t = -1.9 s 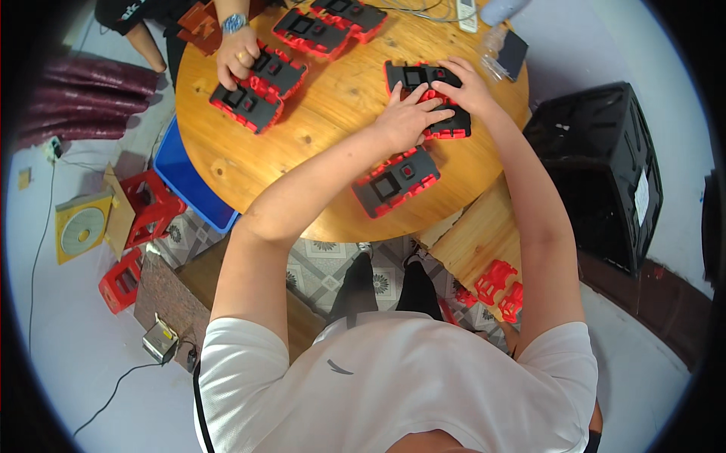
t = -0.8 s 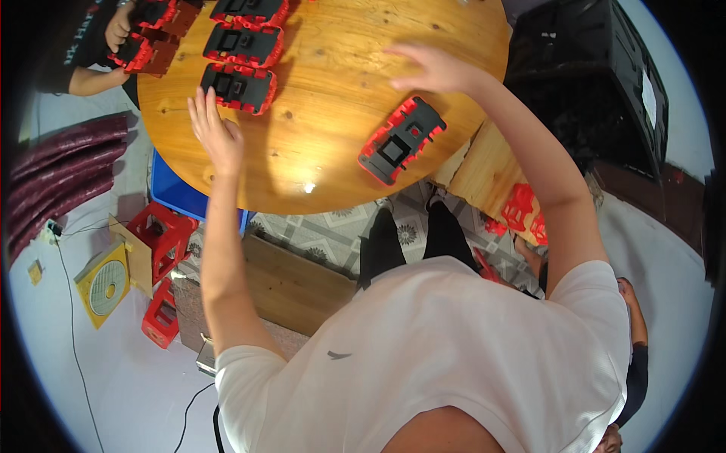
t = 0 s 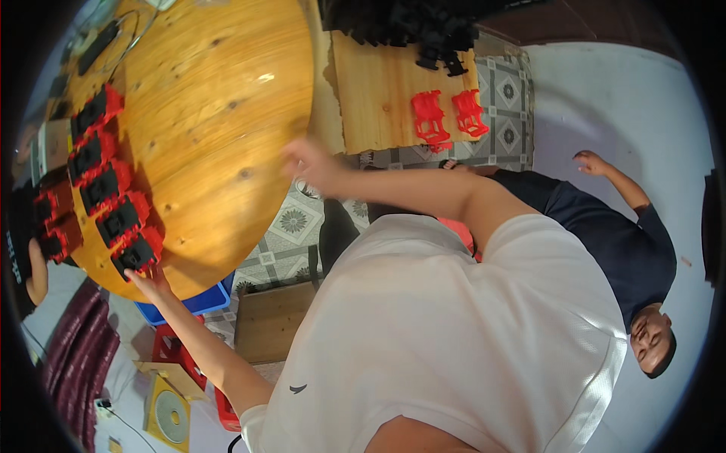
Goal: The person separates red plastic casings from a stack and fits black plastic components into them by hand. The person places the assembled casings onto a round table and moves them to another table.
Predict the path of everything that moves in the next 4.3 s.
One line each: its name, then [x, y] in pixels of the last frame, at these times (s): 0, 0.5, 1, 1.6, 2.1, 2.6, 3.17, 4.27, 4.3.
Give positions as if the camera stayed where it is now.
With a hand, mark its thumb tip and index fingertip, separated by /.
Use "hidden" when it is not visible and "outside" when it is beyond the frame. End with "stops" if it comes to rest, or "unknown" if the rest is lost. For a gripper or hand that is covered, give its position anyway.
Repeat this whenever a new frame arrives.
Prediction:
red plastic casing: [430, 117] [384, 121] [347, 117] [353, 110] [357, 112] [358, 112] [363, 115] [365, 109] [362, 108]
black plastic insert: [445, 61] [445, 61] [442, 66] [384, 90] [377, 115] [364, 117] [364, 115] stops
left hand: [127, 272]/[132, 264] [332, 146]/[311, 130] [338, 133]/[333, 128] [355, 135]/[350, 133] [362, 138]/[357, 137] [333, 141]/[341, 139] [332, 128]/[341, 123] [343, 123]/[329, 111] [338, 123]/[325, 112]
right hand: [291, 168]/[289, 150] [398, 126]/[396, 118] [437, 55]/[446, 57] [392, 99]/[394, 103] [382, 124]/[383, 127] [375, 98]/[373, 98] [372, 97]/[369, 97] [397, 73]/[397, 75] [395, 71]/[395, 73]

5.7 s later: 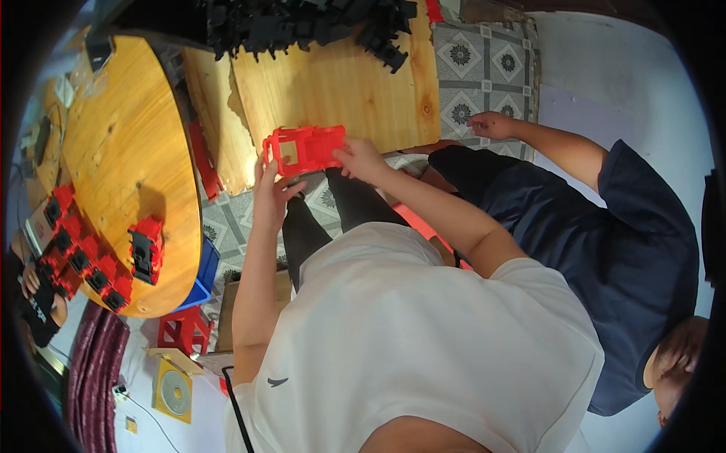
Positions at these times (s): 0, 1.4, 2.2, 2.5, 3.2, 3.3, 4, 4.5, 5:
red plastic casing: [304, 148] [195, 280] [184, 266] [185, 266] [182, 276] [180, 283] [182, 297] [175, 276] [167, 269]
black plastic insert: [383, 50] [165, 267] [167, 309] [169, 309] [168, 318] [169, 315] [169, 333] [163, 305] [155, 299]
left hand: [275, 162]/[274, 152] [178, 296]/[180, 277] [162, 288]/[168, 268] [162, 288]/[168, 269] [168, 299]/[164, 280] [166, 306]/[162, 288] [168, 319]/[167, 303] [164, 291]/[164, 277] [173, 288]/[187, 279]
right hand: [341, 148]/[345, 150] [208, 234]/[173, 223] [179, 289]/[168, 291] [182, 289]/[172, 291] [178, 293]/[168, 292] [166, 282]/[168, 273] [185, 305]/[200, 297] [164, 273]/[173, 260] [145, 256]/[140, 245]

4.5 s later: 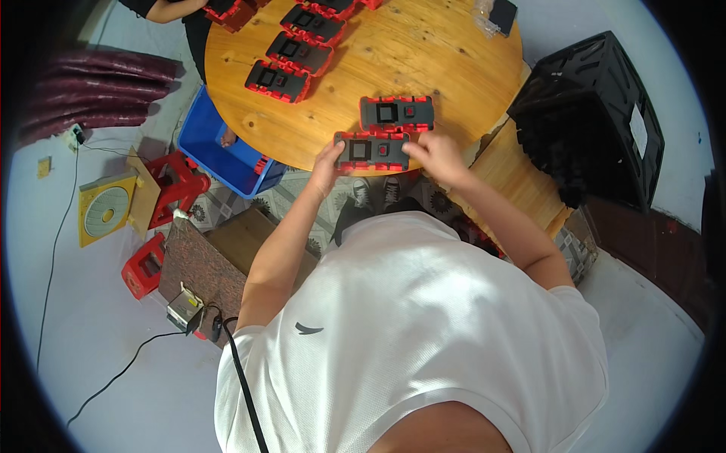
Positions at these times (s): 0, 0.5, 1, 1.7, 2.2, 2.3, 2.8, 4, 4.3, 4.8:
red plastic casing: [397, 113] [391, 107] [400, 102] [397, 100] [337, 145] [295, 168] [237, 301] hidden hidden hidden
red plastic casing: [372, 152] [364, 140] [362, 136] [360, 139] [308, 178] [274, 203] [258, 327] hidden hidden hidden
black plastic insert: [397, 112] [391, 106] [400, 101] [397, 98] [337, 142] [295, 165] [236, 300] hidden hidden hidden
black plastic insert: [372, 151] [364, 139] [362, 135] [359, 138] [308, 178] [274, 203] [257, 326] hidden hidden hidden
left hand: [343, 144]/[347, 138] [360, 155]/[366, 166] [387, 156]/[394, 167] [368, 150]/[374, 152] [329, 182]/[303, 176] [293, 205]/[272, 204] [262, 317]/[262, 319] [288, 166]/[296, 168] [377, 165]/[380, 168] [428, 173]/[429, 176]
right hand: [409, 144]/[423, 150] [413, 117]/[416, 110] [395, 132]/[400, 144] [413, 116]/[410, 81] [359, 159]/[338, 132] [317, 179]/[292, 153] [248, 298]/[234, 289] [389, 227]/[394, 225] [414, 223]/[417, 223] [522, 272]/[539, 280]

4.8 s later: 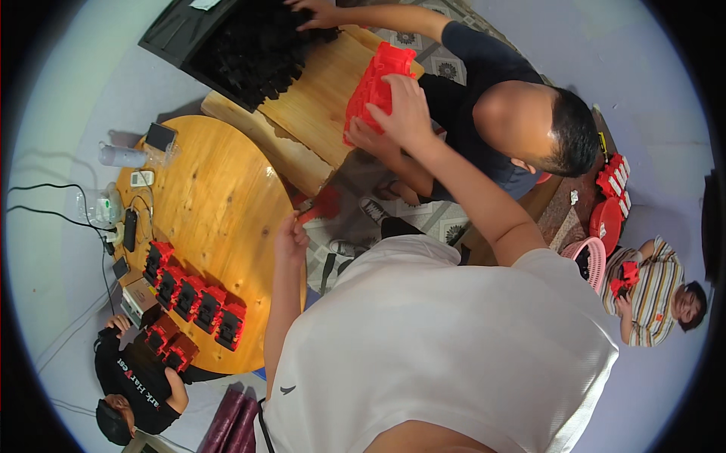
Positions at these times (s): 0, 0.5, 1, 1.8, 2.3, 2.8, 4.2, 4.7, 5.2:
red plastic casing: [391, 70] [403, 53] [272, 145] [216, 229] [193, 214] stops
red plastic casing: [381, 85] [393, 74] [266, 170] [267, 263] [283, 275] [267, 256] [230, 235] stops
red plastic casing: [372, 100] [384, 94] [269, 183] [278, 264] [304, 269] [290, 263] [268, 274] [275, 262] [260, 280]
black plastic insert: hidden hidden hidden hidden hidden hidden [295, 65] [242, 213] [252, 256]
left hand: [292, 214]/[297, 212] [287, 220]/[292, 220] [286, 213]/[236, 201] [268, 280]/[239, 267] [283, 273]/[266, 258] [243, 270]/[248, 264] [272, 277]/[282, 276] [291, 279]/[284, 272] [262, 296]/[261, 298]
right hand: [374, 113]/[383, 90] [385, 90]/[393, 75] [266, 187]/[270, 163] [229, 239]/[226, 235] [289, 284]/[252, 268] [251, 244]/[251, 240] [292, 62]/[290, 65] [246, 196]/[242, 198] [253, 240]/[252, 241]

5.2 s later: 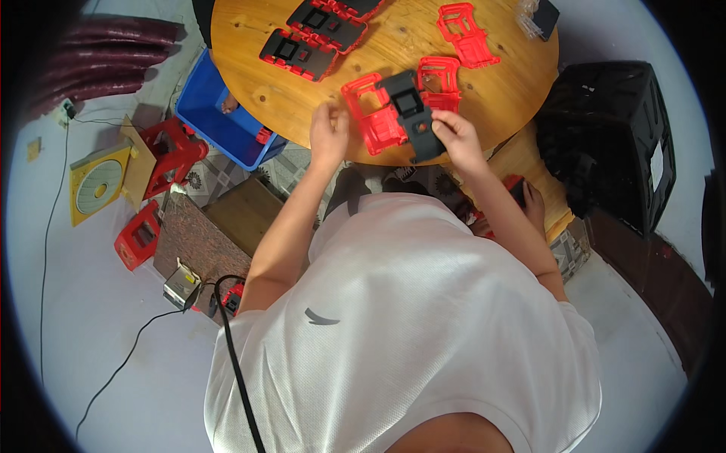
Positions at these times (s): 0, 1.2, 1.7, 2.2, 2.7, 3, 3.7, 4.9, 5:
red plastic casing: [373, 113] [388, 131] [384, 129] [384, 125] [374, 117] stops
black plastic insert: [412, 114] [388, 133] [384, 129] [384, 126] [378, 118] stops
black plastic insert: hidden hidden hidden hidden [548, 180] [533, 175] [556, 169] [431, 81] [429, 79]
left hand: [351, 114]/[344, 108] [370, 91]/[384, 96] [367, 97]/[374, 95] [359, 95]/[367, 93] [347, 87]/[340, 75] [392, 42]/[387, 32] [393, 54]/[396, 54] [405, 60]/[409, 56] [406, 60]/[409, 56]
right hand: [434, 123]/[429, 116] [408, 131]/[404, 126] [432, 135]/[431, 143] [403, 143]/[402, 159] [513, 153]/[511, 162] [525, 184]/[539, 181] [552, 187]/[561, 179] [470, 82]/[477, 82] [467, 81]/[466, 90]

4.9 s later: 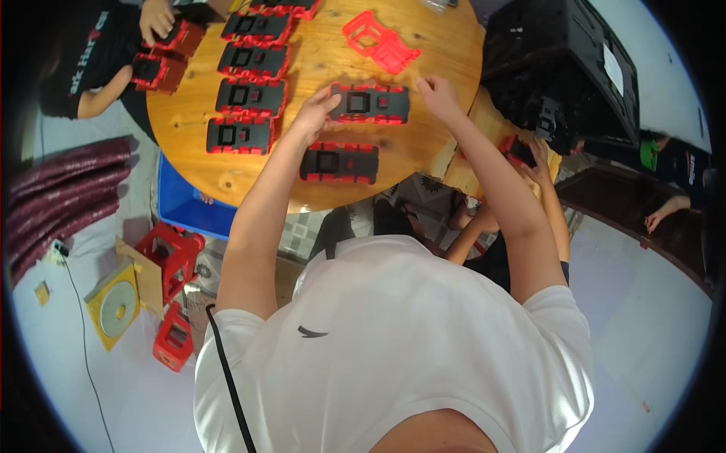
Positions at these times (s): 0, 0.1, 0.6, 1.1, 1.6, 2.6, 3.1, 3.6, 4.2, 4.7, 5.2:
red plastic casing: [381, 42] [381, 42] [381, 42] [381, 42] [381, 42] [381, 42] [381, 42] [383, 51] [395, 47] [377, 33] [380, 35]
red plastic casing: [369, 104] [366, 105] [362, 102] [352, 105] [331, 111] [367, 103] stops
black plastic insert: [370, 104] [367, 103] [363, 101] [354, 104] [331, 110] [367, 102] stops
black plastic insert: hidden hidden hidden hidden hidden [430, 76] [396, 43] [389, 49] [397, 46] [373, 32] [371, 34]
left hand: [339, 94]/[341, 88] [339, 94]/[342, 87] [331, 93]/[333, 87] [325, 95]/[327, 90] [315, 95]/[308, 93] [423, 63]/[425, 63] [334, 10]/[334, 12] [355, 21]/[366, 27] [360, 16]/[372, 20] [332, 12]/[337, 3] [317, 13]/outside
right hand: [406, 87]/[414, 83] [405, 86]/[408, 94] [393, 111]/[397, 126] [387, 120]/[389, 129] [536, 83]/[546, 88] [485, 102]/[483, 92] [424, 47]/[428, 48] [416, 48]/[419, 48] [425, 46]/[426, 46] [450, 31]/[455, 41] [435, 18]/[439, 31]

